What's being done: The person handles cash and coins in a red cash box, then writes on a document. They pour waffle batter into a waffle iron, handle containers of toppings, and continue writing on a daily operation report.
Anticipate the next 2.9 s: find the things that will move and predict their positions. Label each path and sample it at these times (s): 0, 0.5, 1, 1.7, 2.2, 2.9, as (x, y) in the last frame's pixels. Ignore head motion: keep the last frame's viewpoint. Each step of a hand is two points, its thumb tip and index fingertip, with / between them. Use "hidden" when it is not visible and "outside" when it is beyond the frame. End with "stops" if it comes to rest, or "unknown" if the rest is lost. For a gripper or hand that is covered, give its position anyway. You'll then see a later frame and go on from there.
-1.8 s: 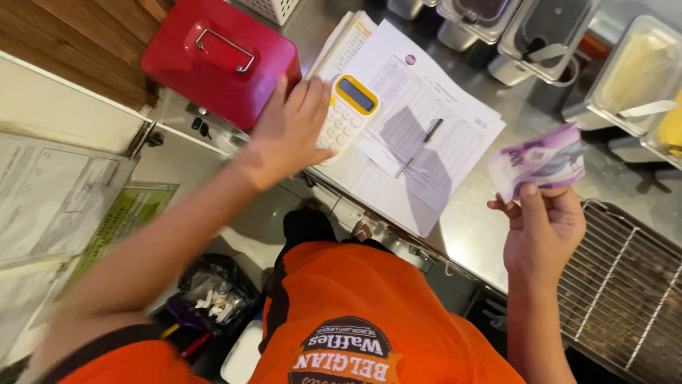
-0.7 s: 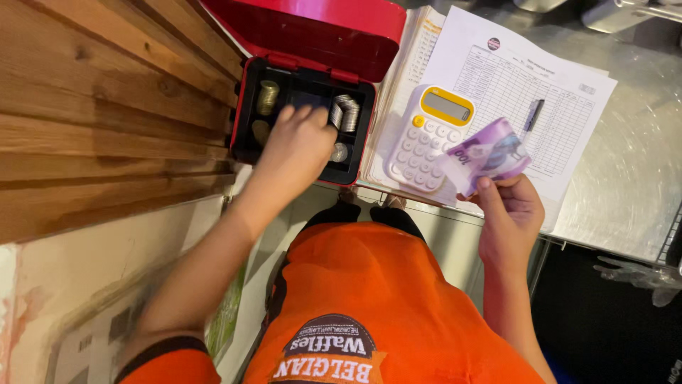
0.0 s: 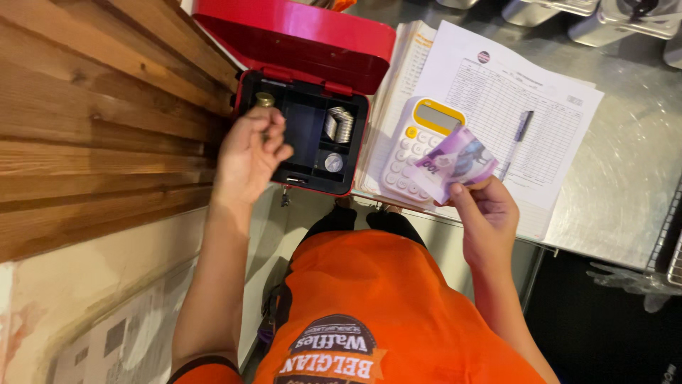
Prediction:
purple banknote: (454, 164) (439, 162) (436, 167) (488, 181) (449, 166) (466, 166)
gold-colored coins: (266, 139) (272, 137) (278, 135) (380, 152) (259, 138) (314, 142)
left hand: (265, 119)/(273, 119) (265, 146)/(264, 140) (269, 133)/(270, 133) (386, 139)/(414, 131) (266, 139)/(260, 143) (283, 101)/(346, 121)
right hand: (456, 186)/(456, 180) (441, 184)/(440, 180) (440, 190)/(440, 188) (484, 202)/(482, 201) (448, 187)/(447, 186) (466, 188)/(463, 186)

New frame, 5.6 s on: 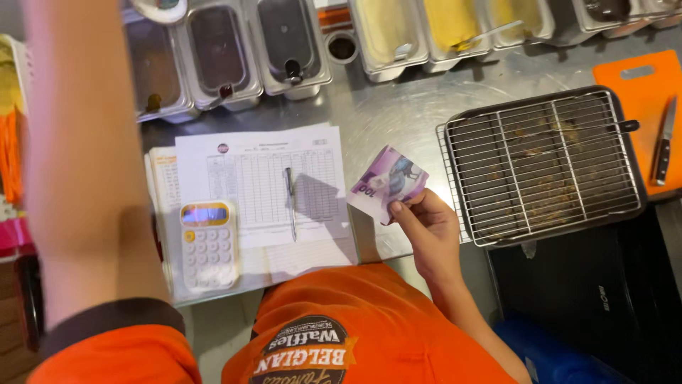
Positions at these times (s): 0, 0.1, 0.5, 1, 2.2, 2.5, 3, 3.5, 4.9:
purple banknote: (388, 183) (376, 191) (278, 265) (111, 358) outside (82, 255) (67, 251) hidden hidden
black coin tray: (30, 299) (30, 299) (30, 299) (30, 299) (111, 348) (129, 334) (92, 306) (75, 292) hidden
right hand: (395, 205)/(396, 205) (384, 214)/(390, 215) (327, 232)/(326, 234) (136, 342)/(120, 347) (179, 342)/(169, 345) (197, 334)/(185, 336) (150, 308)/(139, 309) (127, 301)/(125, 300) (311, 290)/(297, 279)

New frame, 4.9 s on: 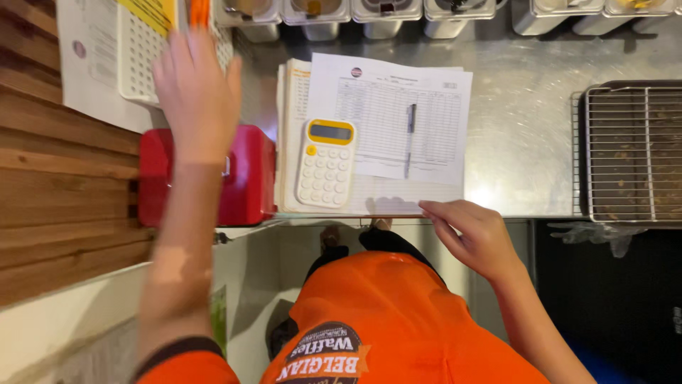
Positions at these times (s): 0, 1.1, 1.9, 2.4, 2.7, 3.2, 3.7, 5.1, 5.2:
orange paper waffle sleeve: (199, 15) (459, 161) (423, 185) (422, 184) (422, 185) (419, 186) stops
black-capped pen: (409, 139) (409, 139) (376, 131) (396, 113) (401, 113) stops
left hand: (233, 71)/(210, 57) (408, 190)/(412, 197) (422, 119)/(419, 125) (428, 119)/(424, 126) (431, 118)/(427, 126) stops
right hand: (434, 218)/(425, 203) (491, 152)/(522, 124) (450, 170)/(445, 147) (450, 162)/(448, 137) (450, 168)/(448, 143) stops

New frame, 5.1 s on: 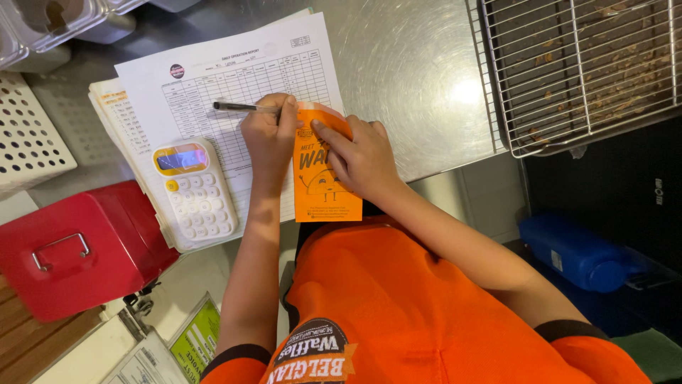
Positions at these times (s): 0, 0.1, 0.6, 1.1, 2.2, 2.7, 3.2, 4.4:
right hand: (332, 149)/(316, 124) (332, 150)/(316, 124) (333, 150)/(316, 125) (334, 150)/(319, 127) (564, 302)/(610, 298) outside outside outside

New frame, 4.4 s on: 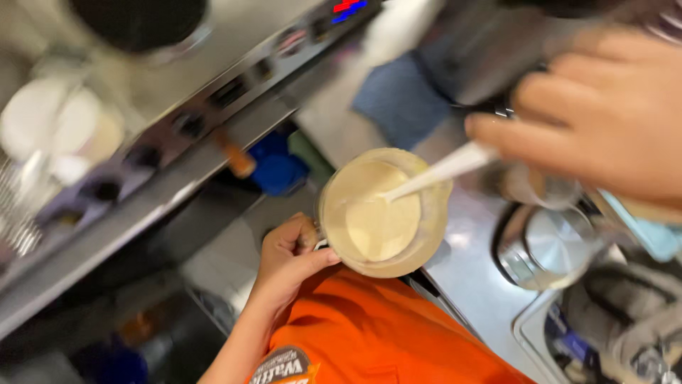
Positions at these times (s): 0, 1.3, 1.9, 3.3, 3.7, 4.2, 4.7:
plastic batter pitcher: (384, 213) (48, 304) (16, 324) outside outside (7, 318) (15, 318)
white plastic ladle: (432, 177) outside outside outside outside outside outside
left hand: (336, 252)/(303, 254) outside outside outside outside outside outside
right hand: (535, 154)/(475, 124) outside outside outside outside outside outside

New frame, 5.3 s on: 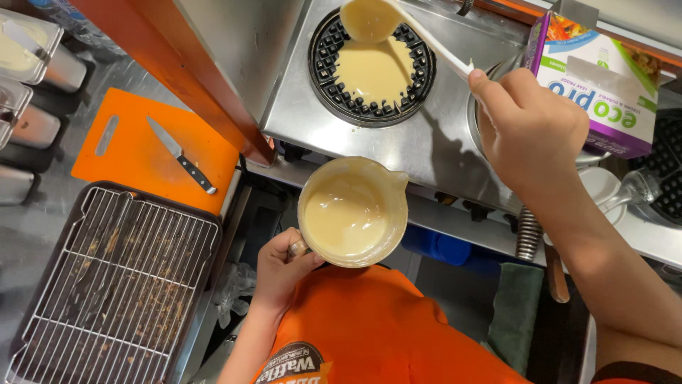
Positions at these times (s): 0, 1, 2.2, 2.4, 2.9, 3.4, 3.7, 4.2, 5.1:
white plastic ladle: (413, 26) (392, 38) (447, 51) (396, 45) (441, 13) (430, 98) (375, 29) (461, 34) (376, 55)
left hand: (321, 256)/(295, 263) (319, 258)/(299, 264) (323, 261)/(308, 265) (324, 260)/(310, 264) (323, 260)/(320, 250) (324, 262)/(322, 251) (326, 260)/(327, 244) (326, 260)/(317, 261) (328, 260)/(306, 268)
right hand: (482, 94)/(472, 76) (459, 85)/(458, 74) (499, 99)/(499, 81) (464, 100)/(462, 86) (494, 67)/(496, 54) (515, 159)/(509, 129) (451, 82)/(437, 56) (519, 81)/(524, 80) (444, 111)/(436, 84)

